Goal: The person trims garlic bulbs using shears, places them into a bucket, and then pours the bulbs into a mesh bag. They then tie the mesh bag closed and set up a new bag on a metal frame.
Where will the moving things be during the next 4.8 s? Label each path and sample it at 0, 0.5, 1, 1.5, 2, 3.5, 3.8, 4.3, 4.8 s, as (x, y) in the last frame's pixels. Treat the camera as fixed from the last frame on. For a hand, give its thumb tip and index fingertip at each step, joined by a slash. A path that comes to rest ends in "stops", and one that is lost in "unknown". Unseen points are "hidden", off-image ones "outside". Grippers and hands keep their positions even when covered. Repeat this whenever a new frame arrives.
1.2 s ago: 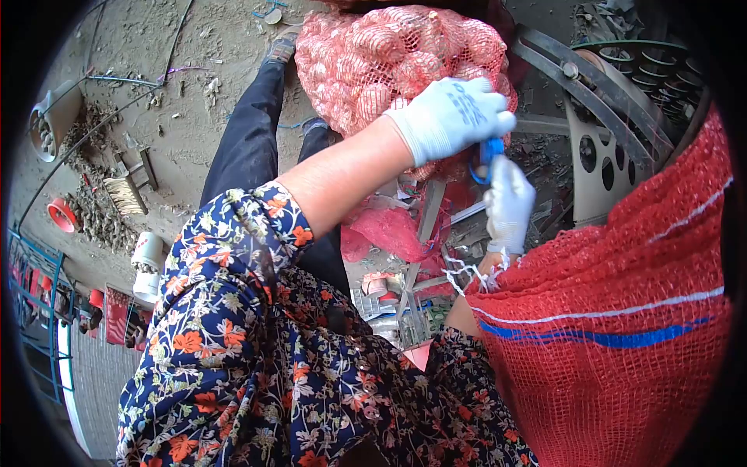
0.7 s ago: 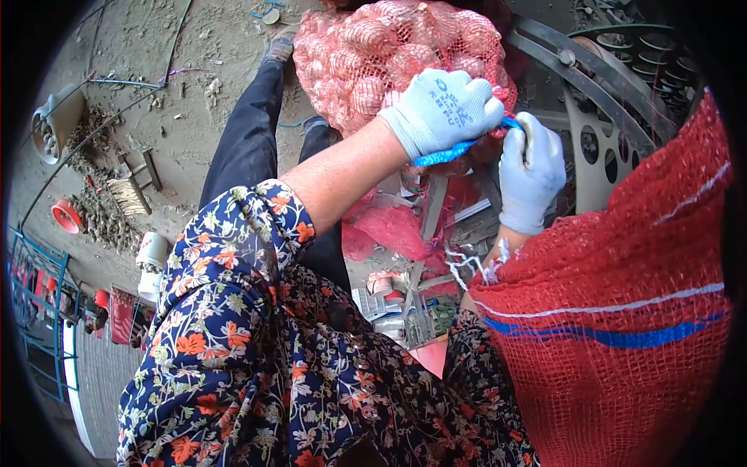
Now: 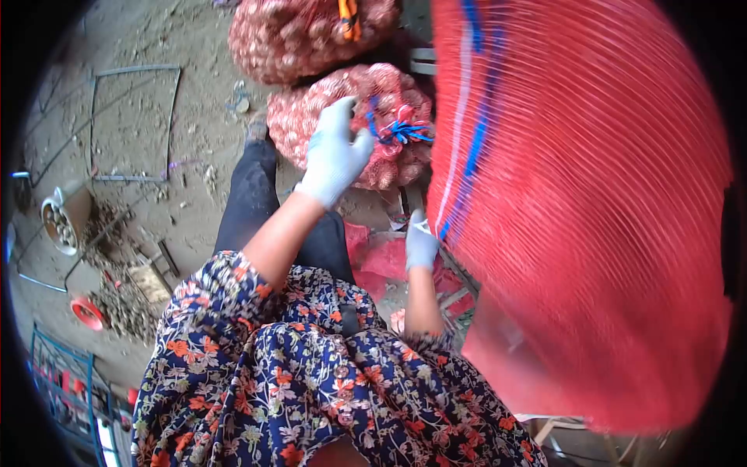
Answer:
empty red mesh bag: (578, 198) (627, 222) (576, 371) (555, 401) (68, 153) (180, 331) (244, 277) (158, 262) (253, 243)
left hand: (368, 133)/(360, 110) (532, 226)/(558, 195) outside/(480, 459) outside (48, 323)/(41, 311) (246, 378)/(208, 387) (180, 288)/(172, 273) (50, 241)/(55, 235) (195, 261)/(202, 245)
right hand: (416, 211)/(424, 206) (448, 303)/(454, 296) (418, 323)/(424, 309) (324, 212)/(331, 187) (592, 199)/(614, 194) (236, 386)/(246, 384) (323, 210)/(320, 212) (402, 276)/(399, 268) (351, 165)/(424, 121)

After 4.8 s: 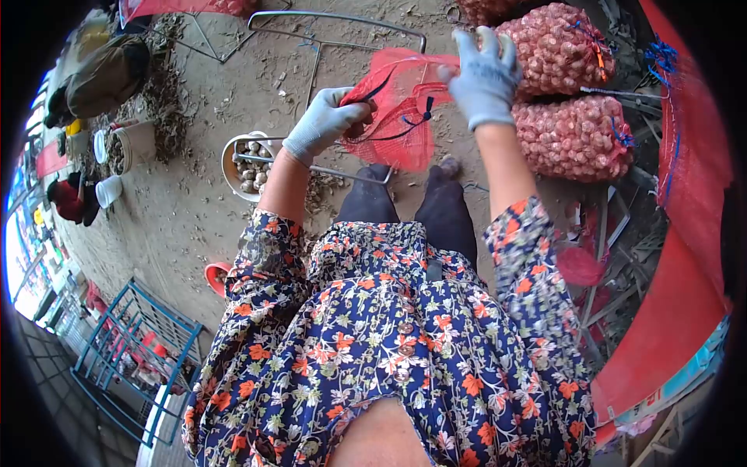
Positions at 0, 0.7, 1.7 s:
empty red mesh bag: (397, 105) (357, 71) (385, 75)
left hand: (361, 106)/(368, 105) (240, 71)/(246, 65) (289, 58)/(300, 53)
right hand: (449, 68)/(467, 33) (484, 81)/(480, 76) (493, 115)/(481, 107)

